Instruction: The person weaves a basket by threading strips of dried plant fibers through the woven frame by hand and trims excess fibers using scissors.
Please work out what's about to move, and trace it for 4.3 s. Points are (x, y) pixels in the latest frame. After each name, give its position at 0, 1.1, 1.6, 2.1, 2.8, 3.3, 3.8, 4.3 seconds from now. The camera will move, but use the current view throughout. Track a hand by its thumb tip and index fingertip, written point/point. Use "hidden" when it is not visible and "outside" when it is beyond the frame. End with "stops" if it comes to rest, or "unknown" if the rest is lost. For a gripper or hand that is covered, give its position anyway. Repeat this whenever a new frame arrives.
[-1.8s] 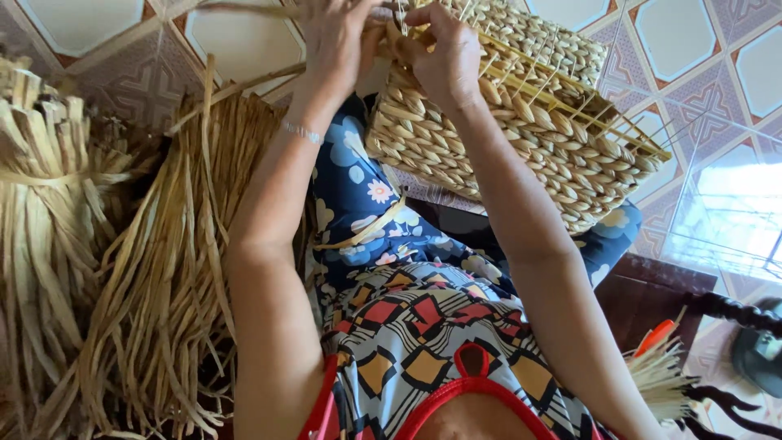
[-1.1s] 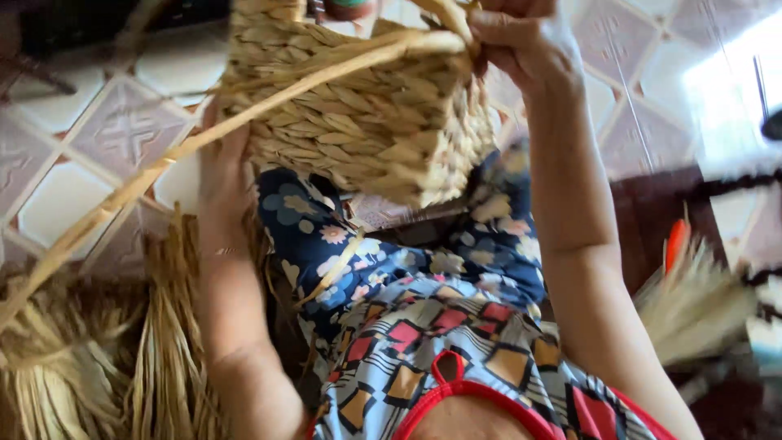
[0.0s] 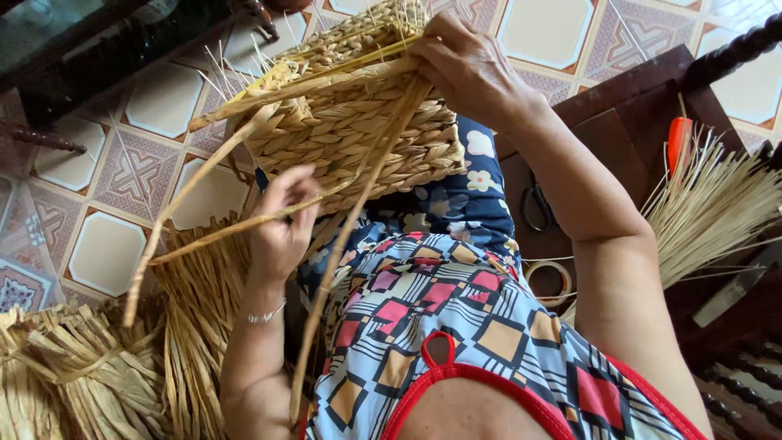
left hand: (314, 189)/(310, 173) (359, 95)/(349, 71) (371, 135)/(376, 109) (340, 87)/(340, 70) (392, 105)/(395, 100) (318, 88)/(313, 86) (321, 141)/(351, 103) (364, 99)/(347, 73)
right hand: (414, 63)/(413, 50) (400, 71)/(394, 67) (398, 44)/(410, 9) (387, 83)/(382, 68) (387, 68)/(389, 61) (394, 65)/(400, 69) (392, 63)/(398, 43) (413, 98)/(386, 75)

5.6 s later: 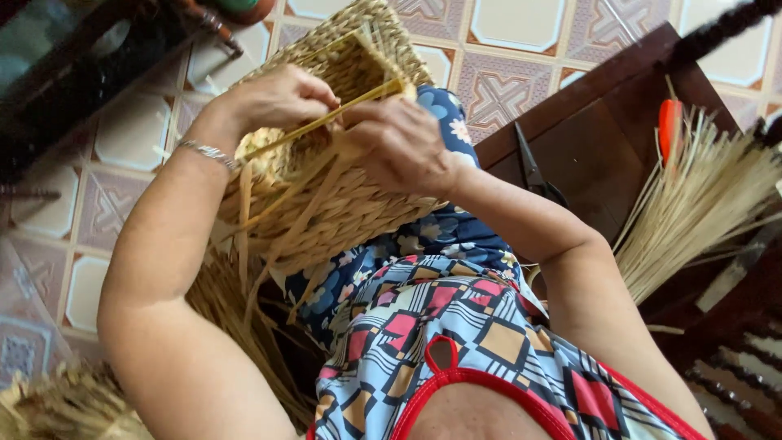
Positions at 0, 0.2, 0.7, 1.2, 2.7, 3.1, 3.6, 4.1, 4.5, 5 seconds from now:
woven fiber basket: (330, 147) (333, 147) (338, 146) (328, 145) (312, 133) (320, 131) (327, 140) (327, 140) stops
left hand: (329, 118)/(342, 117) (311, 97)/(322, 97) (301, 102)/(296, 89) (324, 109)/(326, 107) (366, 177)/(362, 157) (355, 163)/(334, 142) (296, 113)/(294, 114) (286, 94)/(293, 77) (334, 108)/(328, 116) (355, 112)/(371, 92)
right hand: (361, 143)/(352, 129) (375, 137)/(366, 121) (372, 115)/(362, 104) (393, 112)/(387, 98) (380, 120)/(369, 120) (380, 97)/(394, 90) (388, 84)/(407, 80) (385, 102)/(409, 98) (392, 130)/(411, 127) (394, 162)/(406, 152)

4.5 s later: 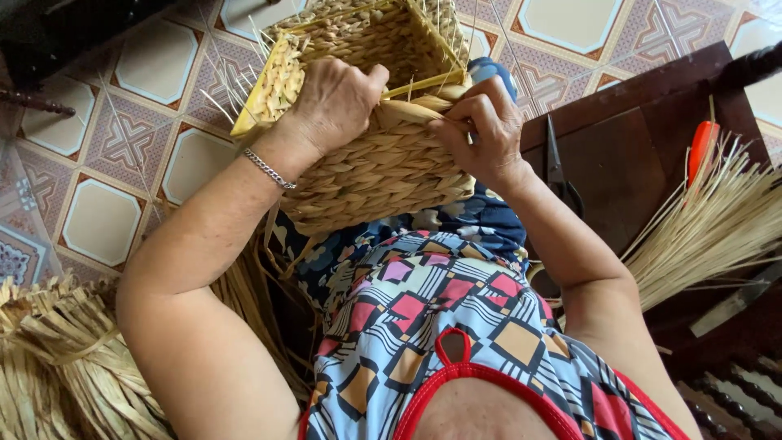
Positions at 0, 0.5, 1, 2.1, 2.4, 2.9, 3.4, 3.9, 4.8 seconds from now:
left hand: (372, 80)/(364, 87) (399, 88)/(418, 69) (425, 71)/(421, 30) (432, 38)/(428, 66) (432, 28)/(440, 57) (411, 61)/(417, 44) (407, 104)/(406, 86) (401, 100)/(416, 80) (418, 85)/(413, 76)
right hand: (435, 114)/(457, 113) (430, 148)/(447, 140) (415, 173)/(420, 163) (440, 111)/(457, 103) (446, 105)/(441, 81) (446, 99)/(445, 91) (398, 64)/(387, 66) (473, 146)/(445, 115) (449, 162)/(462, 140)

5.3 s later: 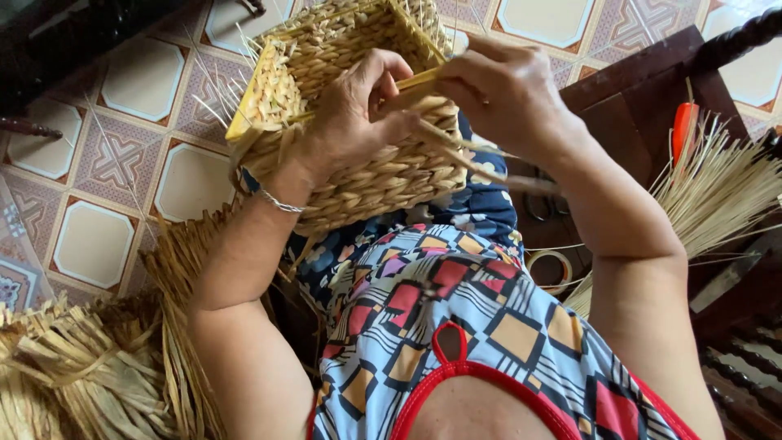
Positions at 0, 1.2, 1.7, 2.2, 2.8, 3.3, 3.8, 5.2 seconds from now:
left hand: (412, 114)/(406, 78) (399, 67)/(400, 56) (400, 97)/(431, 84) (423, 90)/(417, 74) (416, 76)/(398, 73) (423, 76)/(416, 58) (420, 89)/(419, 80) (422, 103)/(405, 104)
right hand: (438, 82)/(445, 78) (438, 114)/(461, 96) (455, 127)/(460, 109) (450, 74)/(454, 62) (450, 108)/(459, 105) (463, 77)/(468, 47) (440, 102)/(438, 84) (440, 114)/(440, 107)

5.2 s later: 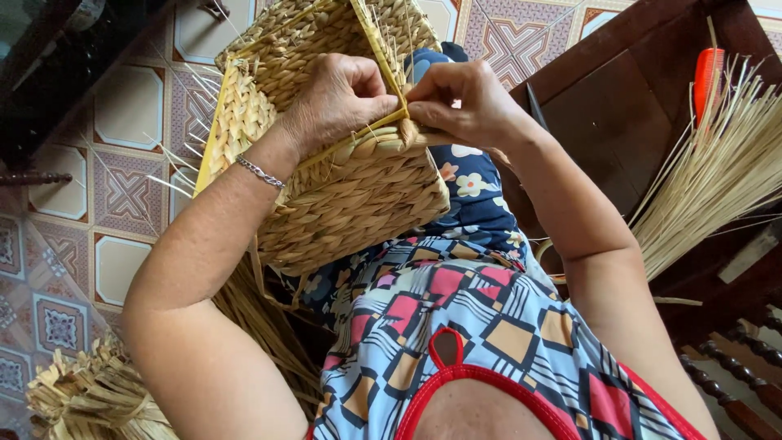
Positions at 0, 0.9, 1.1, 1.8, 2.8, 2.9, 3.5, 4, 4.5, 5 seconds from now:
woven fiber basket: (324, 141) (322, 139) (321, 134) (324, 133) (318, 127) (317, 127) (321, 131) (293, 118) (338, 77) (349, 84)
left hand: (392, 101)/(375, 105) (399, 104)/(390, 71) (393, 90)/(388, 93) (397, 86)/(399, 81) (378, 76)/(378, 87) (380, 82)/(382, 79) (407, 86)/(392, 96) (177, 66)/(193, 94) (168, 105)/(184, 110) (196, 125)/(204, 128)
right hand: (409, 111)/(409, 103) (428, 38)/(425, 55) (431, 20)/(426, 37) (430, 87)/(435, 71) (410, 55)/(418, 62) (412, 51)/(422, 60) (429, 95)/(423, 91) (439, 29)/(436, 33) (440, 6)/outside (427, 49)/(460, 30)

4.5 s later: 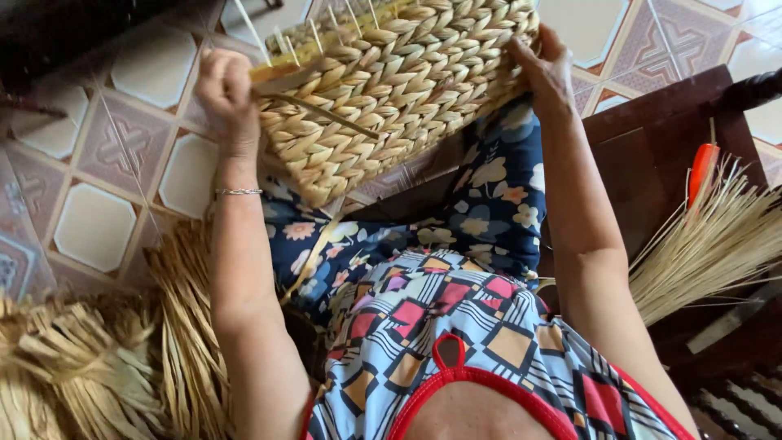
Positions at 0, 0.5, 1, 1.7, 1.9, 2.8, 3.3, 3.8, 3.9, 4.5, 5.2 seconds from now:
woven fiber basket: (391, 86) (392, 95) (384, 102) (409, 104) (406, 98) (396, 104) stops
black scissors: (644, 198) (644, 198) (644, 198) (644, 198) (644, 198) (644, 198) (644, 198) (644, 198) (644, 198) (606, 183) (587, 195)
dried plant fiber strip: hidden hidden hidden hidden hidden (202, 302) (268, 263) (396, 212) (411, 205) (451, 209) (452, 194)
left hand: (234, 68)/(246, 77) (245, 94)/(250, 99) (242, 98)/(250, 99) (179, 269)/(181, 276) (191, 283)/(192, 290) (195, 278)/(192, 278) (268, 275)/(258, 268) (287, 200)/(275, 184) (370, 183)/(369, 164) (491, 155)/(494, 143) (488, 119)/(489, 117)
right hand: (510, 47)/(516, 29) (485, 82)/(518, 73) (481, 120)/(511, 86) (503, 133)/(538, 95) (510, 131)/(541, 90) (412, 182)/(401, 180) (298, 221)/(297, 218) (442, 156)/(442, 138) (455, 152)/(455, 134) (560, 177)/(571, 174) (573, 215)/(590, 196)

